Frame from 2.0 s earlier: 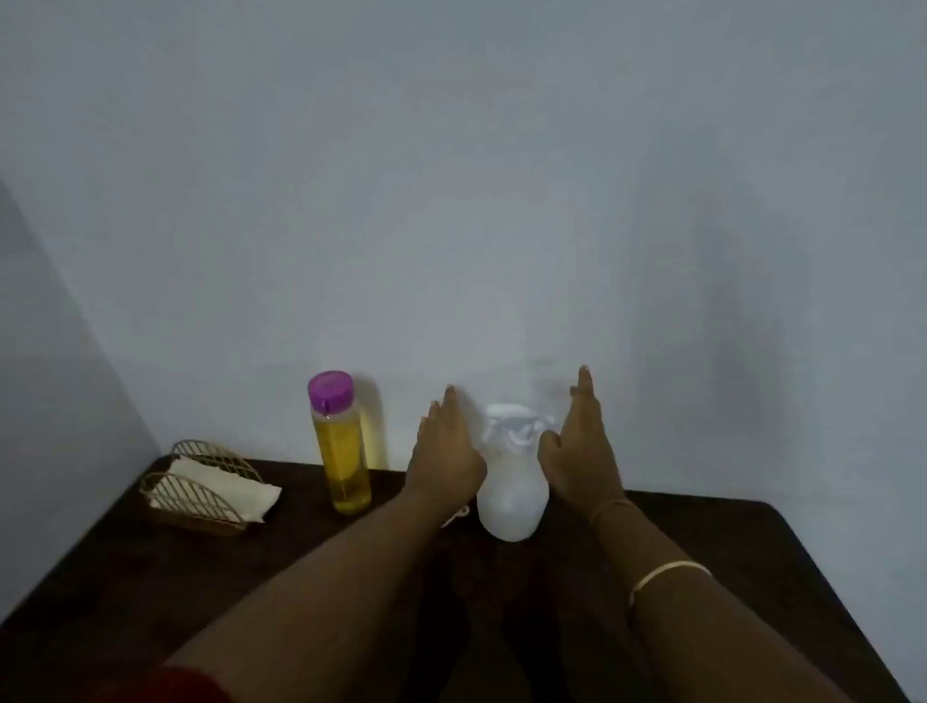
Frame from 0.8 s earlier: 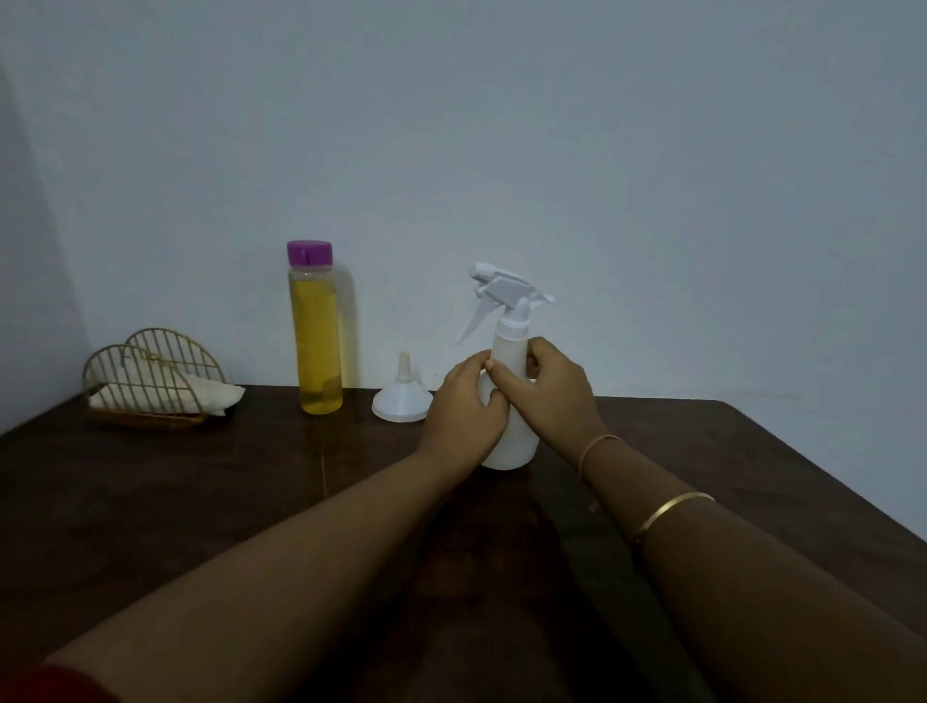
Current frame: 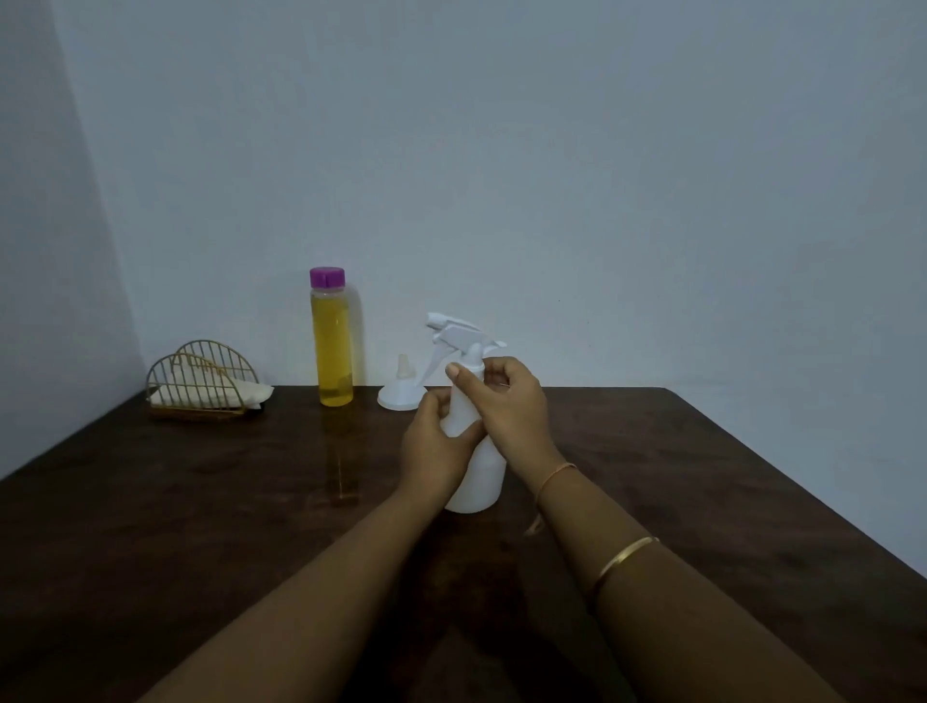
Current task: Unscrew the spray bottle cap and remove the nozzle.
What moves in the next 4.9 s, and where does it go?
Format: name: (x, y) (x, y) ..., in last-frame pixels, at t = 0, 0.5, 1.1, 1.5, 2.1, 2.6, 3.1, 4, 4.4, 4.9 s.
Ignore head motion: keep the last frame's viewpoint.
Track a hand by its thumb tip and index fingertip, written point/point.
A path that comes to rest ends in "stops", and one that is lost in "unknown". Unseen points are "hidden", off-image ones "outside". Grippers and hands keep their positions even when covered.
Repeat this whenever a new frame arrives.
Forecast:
white spray nozzle with tube: (462, 338) (466, 339) (472, 336) (471, 336) (490, 322) (604, 232) (689, 207) (592, 397) (567, 448) (568, 450)
right hand: (450, 367)/(468, 365) (460, 368)/(462, 368) (451, 374)/(488, 345) (455, 369)/(507, 327) (479, 357)/(508, 317) (571, 271)/(623, 217) (647, 239)/(733, 190) (593, 422)/(624, 409) (574, 454)/(596, 451) (594, 410)/(589, 411)

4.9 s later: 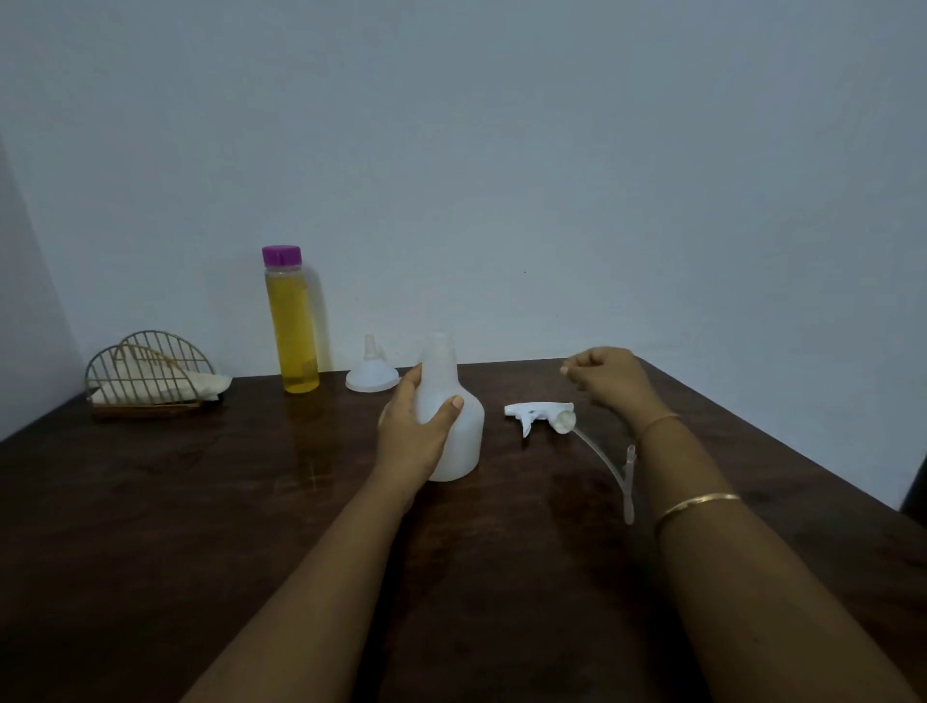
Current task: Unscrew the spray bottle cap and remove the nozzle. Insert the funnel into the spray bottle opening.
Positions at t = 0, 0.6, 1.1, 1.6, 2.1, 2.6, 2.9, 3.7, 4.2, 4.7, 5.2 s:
white plastic funnel: (372, 373) (372, 373) (372, 373) (374, 361) (383, 323) (385, 250) (408, 267) (455, 303) (449, 300) (447, 301) (436, 300)
left hand: (454, 389)/(422, 358) (463, 390)/(427, 366) (361, 377)/(361, 350) (395, 365)/(381, 357) (381, 320)/(360, 305) (361, 243)/(353, 235) (365, 266)/(370, 260) (402, 270)/(409, 282) (393, 287)/(393, 292) (391, 291)/(394, 303) (339, 266)/(344, 295)
right hand: (565, 370)/(560, 372) (414, 352)/(456, 326) (422, 360)/(438, 372) (420, 364)/(438, 369) (420, 364)/(438, 370) (420, 362)/(437, 362) (420, 363)/(437, 358) (421, 364)/(436, 364) (419, 366)/(434, 363) stops

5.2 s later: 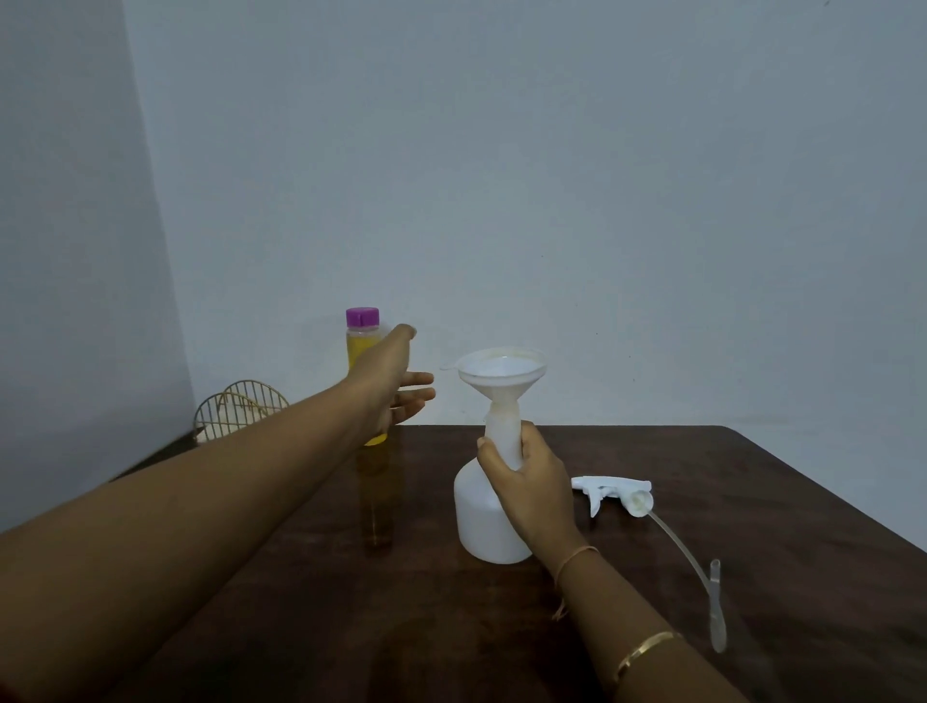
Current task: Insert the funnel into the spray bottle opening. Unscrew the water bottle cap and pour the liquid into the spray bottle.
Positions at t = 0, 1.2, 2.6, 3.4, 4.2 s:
clear bottle of yellow liquid: (364, 362) (372, 386) (402, 550) (403, 555) (401, 559)
purple bottle cap: (362, 317) (371, 318) (423, 396) (421, 401) (401, 401)
left hand: (410, 332)/(413, 357) (390, 387)/(350, 382) (468, 564)/(430, 499) (462, 576)/(435, 505) (468, 569)/(432, 503)
right hand: (478, 437)/(490, 435) (478, 443)/(493, 451) (361, 376)/(421, 348) (471, 389)/(458, 377) (377, 392)/(389, 304)

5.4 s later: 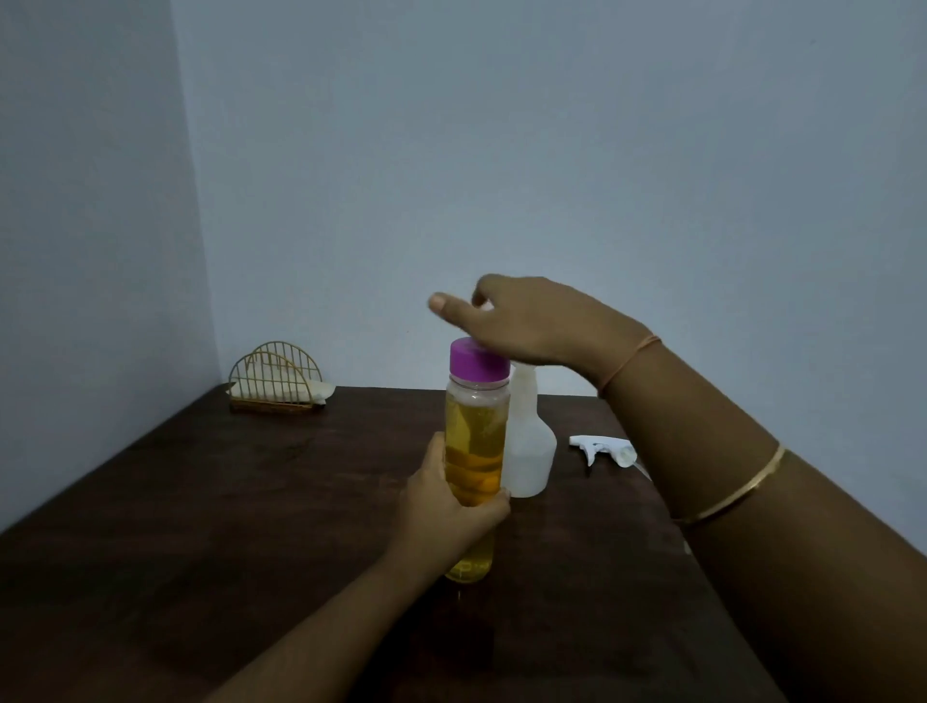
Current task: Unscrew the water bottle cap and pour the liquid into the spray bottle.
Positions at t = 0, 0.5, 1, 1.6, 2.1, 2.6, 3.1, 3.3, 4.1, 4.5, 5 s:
clear bottle of yellow liquid: (474, 475) (474, 473) (474, 474) (474, 471) (474, 464) (471, 461) (488, 464) (503, 462) (621, 351) (628, 363) (632, 359)
purple bottle cap: (479, 361) (480, 365) (480, 356) (480, 358) (559, 362) (569, 513) stops
left hand: (515, 493)/(485, 433) (515, 493)/(483, 432) (516, 492)/(484, 431) (512, 492)/(480, 441) (512, 492)/(482, 443) (507, 491)/(482, 446) (520, 490)/(493, 449) (525, 480)/(502, 447) (461, 309)/(469, 361) (485, 328)/(486, 358) (488, 329)/(486, 348)
right hand: (431, 297)/(468, 329) (432, 347)/(468, 352) (411, 325)/(426, 302) (406, 322)/(485, 319) (528, 329)/(521, 320) (558, 514)/(589, 510) (480, 474)/(488, 422) (469, 444)/(497, 418) (586, 315)/(607, 300) (582, 349)/(612, 325) (586, 353)/(611, 326)

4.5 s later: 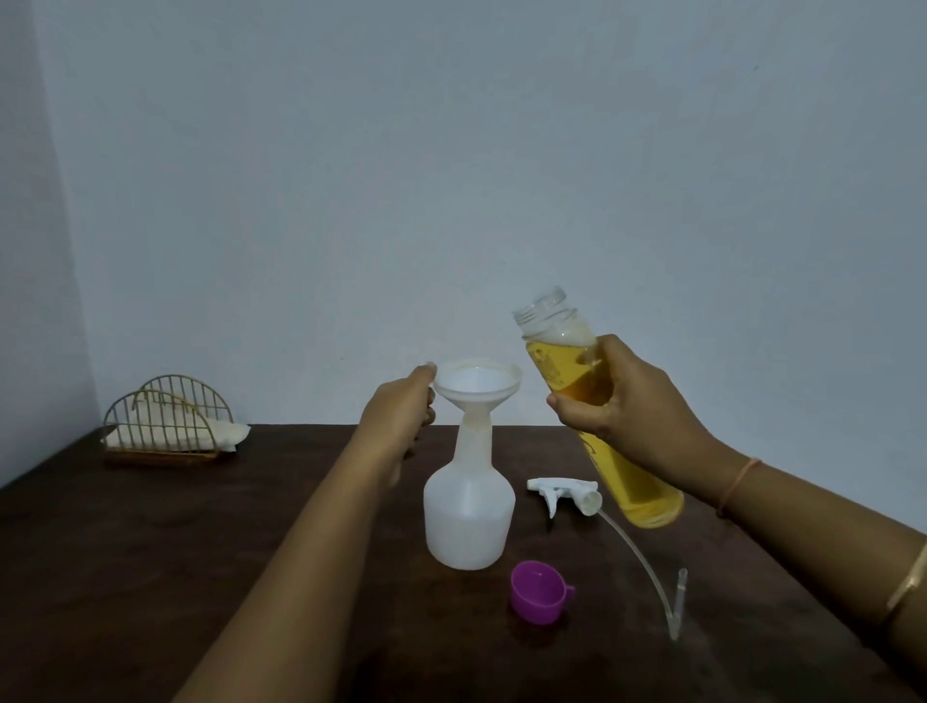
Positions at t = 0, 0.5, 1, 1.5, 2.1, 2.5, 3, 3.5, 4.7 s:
clear bottle of yellow liquid: (598, 410) (602, 404) (590, 399) (594, 395) (596, 392) (596, 388) (596, 379) stops
right hand: (544, 393)/(578, 364) (549, 396)/(577, 364) (542, 401)/(557, 360) (549, 398)/(560, 353) (552, 395)/(561, 349) (551, 392)/(557, 343) (554, 387)/(560, 339) (559, 387)/(566, 342) (564, 393)/(565, 344)

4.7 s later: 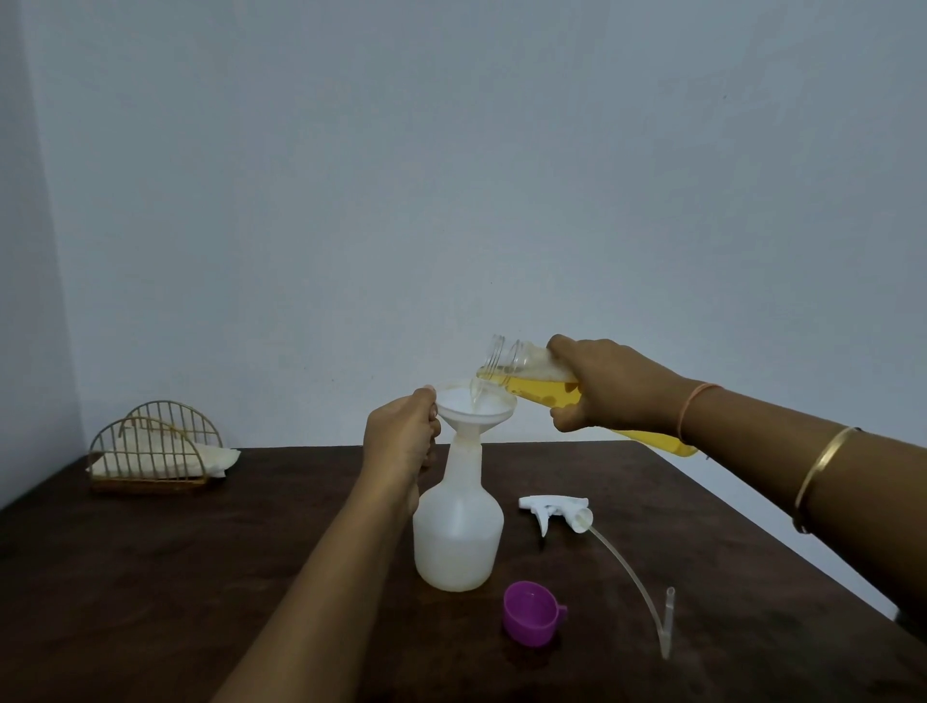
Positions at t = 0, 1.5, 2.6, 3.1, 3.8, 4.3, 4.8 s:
clear bottle of yellow liquid: (587, 399) (588, 394) (587, 396) (586, 395) (589, 391) (591, 386) (590, 380)

